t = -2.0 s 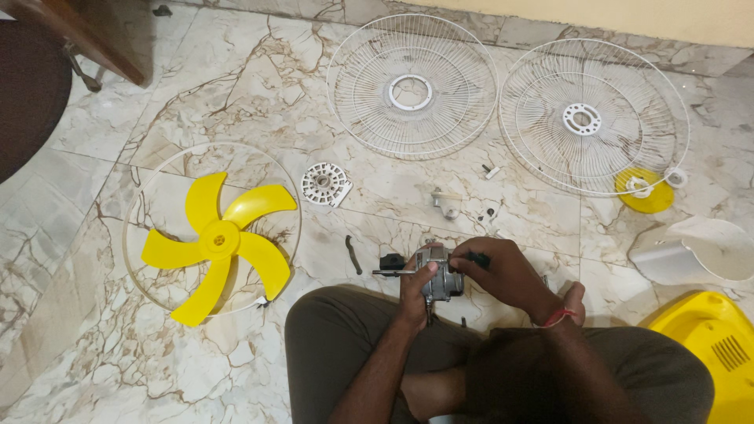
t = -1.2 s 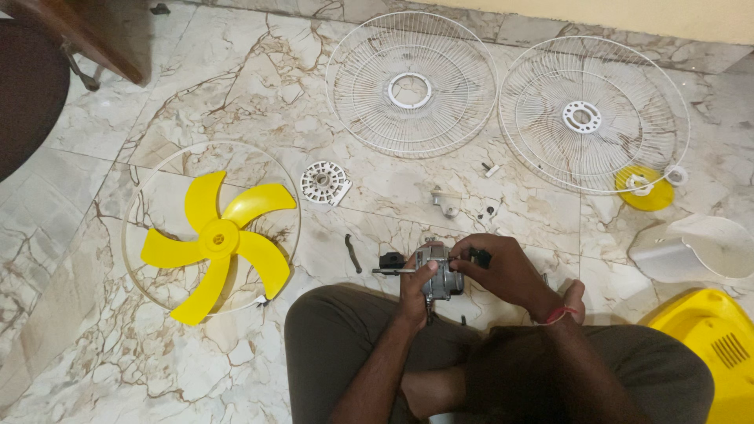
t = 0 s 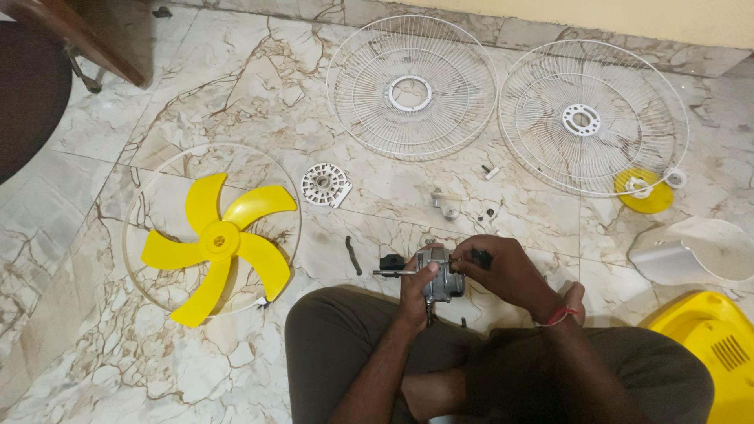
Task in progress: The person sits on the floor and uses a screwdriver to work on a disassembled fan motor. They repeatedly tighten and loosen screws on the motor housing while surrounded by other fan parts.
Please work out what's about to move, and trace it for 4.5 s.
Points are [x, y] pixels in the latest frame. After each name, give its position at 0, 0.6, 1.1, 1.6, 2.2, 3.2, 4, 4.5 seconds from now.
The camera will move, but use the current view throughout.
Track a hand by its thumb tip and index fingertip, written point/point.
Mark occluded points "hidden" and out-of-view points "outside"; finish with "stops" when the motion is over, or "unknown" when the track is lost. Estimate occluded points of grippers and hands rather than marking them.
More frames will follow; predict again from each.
grey metal fan motor: [437, 273] [438, 273] [438, 273] [437, 273] [434, 273] [420, 276] [409, 263] [415, 261]
green-handled screwdriver: [478, 256] [478, 256] [479, 255] [478, 255] [491, 247] [427, 203] [526, 224] [489, 254]
long dark screw: hidden hidden hidden [453, 269] [467, 270] [406, 205] [397, 205] [397, 205]
left hand: [434, 266]/[440, 247] [434, 265]/[441, 247] [433, 266]/[440, 247] [434, 265]/[440, 247] [428, 263]/[435, 245] [404, 276]/[414, 248] [399, 260]/[417, 245] [403, 258]/[422, 246]
right hand: [456, 268]/[456, 261] [456, 267]/[455, 260] [456, 264]/[455, 258] [456, 266]/[457, 259] [471, 257]/[471, 250] [416, 206]/[418, 204] [553, 212]/[563, 194] [522, 241]/[530, 223]

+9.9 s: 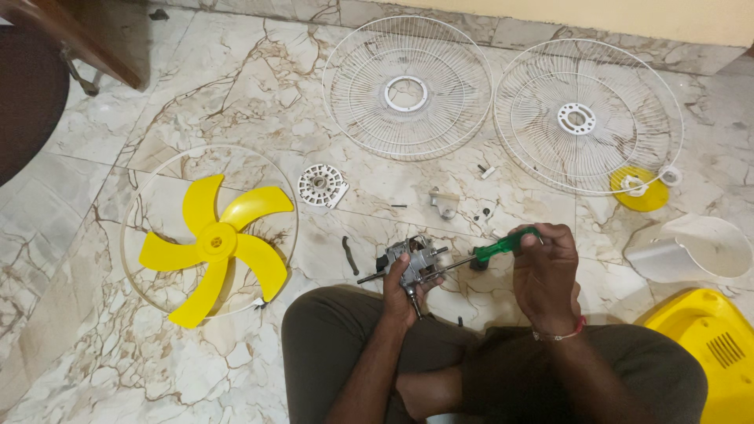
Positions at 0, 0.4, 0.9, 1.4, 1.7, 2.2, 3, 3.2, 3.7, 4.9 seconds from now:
green-handled screwdriver: [482, 253] [481, 253] [480, 251] [481, 250] [481, 254] [481, 251] [481, 252] [481, 250] [484, 252] [461, 284]
right hand: [529, 237]/[537, 226] [537, 237]/[539, 227] [530, 238]/[534, 224] [529, 236]/[531, 221] [531, 236]/[541, 228] [535, 237]/[535, 227] [529, 236]/[541, 229] [529, 234]/[535, 222] [531, 234]/[540, 224] [434, 280]/[434, 278]

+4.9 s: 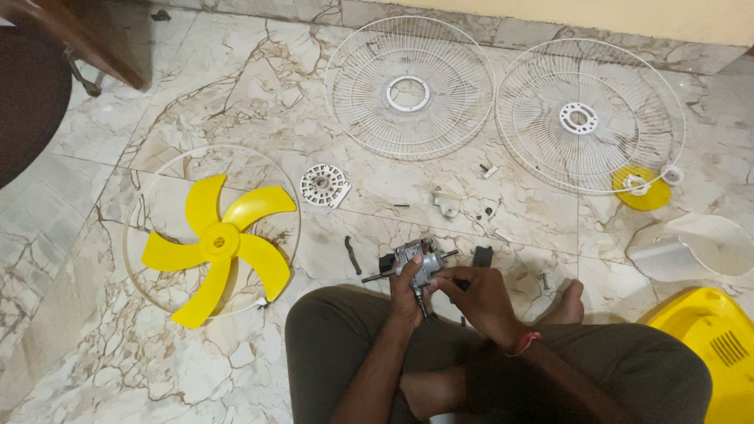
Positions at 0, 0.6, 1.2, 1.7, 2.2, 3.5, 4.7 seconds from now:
green-handled screwdriver: [462, 284] [479, 280] [497, 238] [487, 247] stops
left hand: [417, 259]/[421, 250] [409, 258]/[423, 249] [404, 255]/[422, 251] stops
right hand: [435, 280]/[435, 278] [478, 266]/[471, 246] [524, 230]/[529, 209] [512, 234]/[514, 216] [506, 236]/[509, 221] [528, 237]/[531, 219] [526, 234]/[535, 220]

